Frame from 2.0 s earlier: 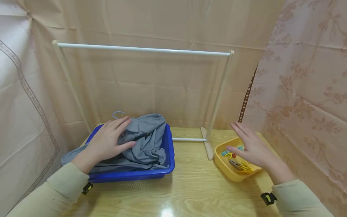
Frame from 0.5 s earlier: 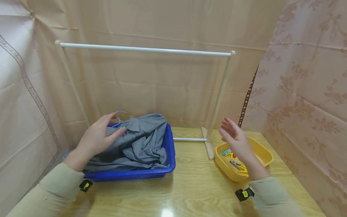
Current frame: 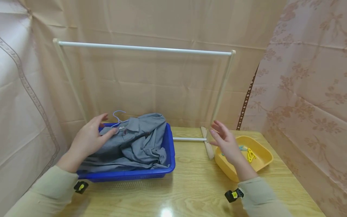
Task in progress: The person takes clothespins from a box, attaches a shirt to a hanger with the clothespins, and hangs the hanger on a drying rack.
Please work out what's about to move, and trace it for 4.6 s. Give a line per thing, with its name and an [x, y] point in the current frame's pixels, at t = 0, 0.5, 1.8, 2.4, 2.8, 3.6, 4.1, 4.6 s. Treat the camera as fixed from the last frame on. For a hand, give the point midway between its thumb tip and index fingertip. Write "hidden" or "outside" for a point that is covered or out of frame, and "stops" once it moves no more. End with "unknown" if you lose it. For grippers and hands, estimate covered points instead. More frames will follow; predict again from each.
left hand: [113, 122] [106, 123] [92, 136] [87, 145] [83, 149] [83, 149] [83, 149] [81, 142]
right hand: [214, 125] [204, 126] [185, 127] [177, 127] [173, 128] [167, 129] stops

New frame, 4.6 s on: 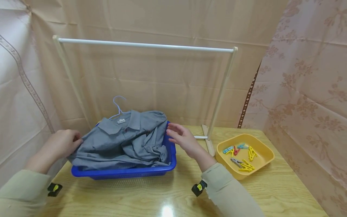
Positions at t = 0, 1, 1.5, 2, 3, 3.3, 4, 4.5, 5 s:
gray collared shirt on a light blue hanger: [128, 141] [127, 135] [127, 133] [129, 132] [134, 131] [136, 131] stops
left hand: [82, 140] [77, 126] [79, 122] [80, 121] [86, 121] [89, 121] [92, 121] stops
right hand: [168, 128] [175, 126] [183, 124] [195, 124] [220, 123] [228, 123] [244, 123] [247, 125] [248, 131]

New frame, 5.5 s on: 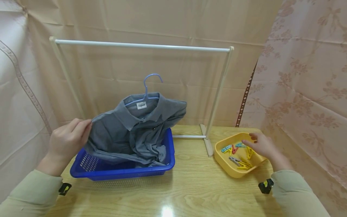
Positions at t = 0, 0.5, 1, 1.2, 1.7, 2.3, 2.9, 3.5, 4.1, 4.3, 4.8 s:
right hand: [246, 137] [242, 142] [235, 143] [234, 144] [233, 145] [231, 146] [231, 148] [230, 149] [229, 147] [228, 147] [227, 150]

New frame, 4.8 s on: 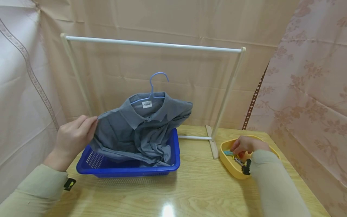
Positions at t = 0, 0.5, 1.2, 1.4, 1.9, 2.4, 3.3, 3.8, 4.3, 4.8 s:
turquoise clothespin: [229, 153] [230, 153] [232, 152] [233, 152] [231, 152] [231, 152] [233, 150] [239, 147] [241, 141] [240, 135]
right hand: [232, 153] [233, 154] [237, 154] [239, 154] [236, 152] [236, 153] [237, 151] [244, 148] [245, 142] [244, 135]

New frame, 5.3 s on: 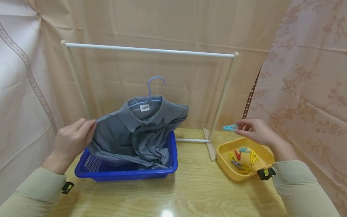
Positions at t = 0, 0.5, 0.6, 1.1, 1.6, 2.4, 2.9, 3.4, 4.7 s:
turquoise clothespin: [230, 128] [223, 123] [220, 123] [208, 120] [197, 119] [183, 117] [175, 113] [168, 113] [140, 116]
right hand: [235, 129] [229, 125] [227, 125] [215, 123] [204, 121] [190, 120] [182, 117] [176, 115] [147, 118]

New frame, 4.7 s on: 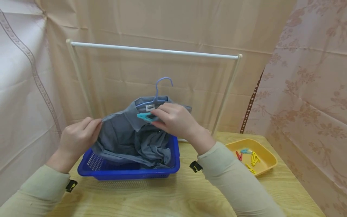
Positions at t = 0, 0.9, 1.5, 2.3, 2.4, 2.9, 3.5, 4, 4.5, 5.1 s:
turquoise clothespin: [145, 116] [135, 116] [134, 116] [135, 115] stops
left hand: [102, 121] [105, 121] [109, 122] [111, 123] [111, 123] [114, 122] [116, 122] stops
right hand: [152, 119] [142, 118] stops

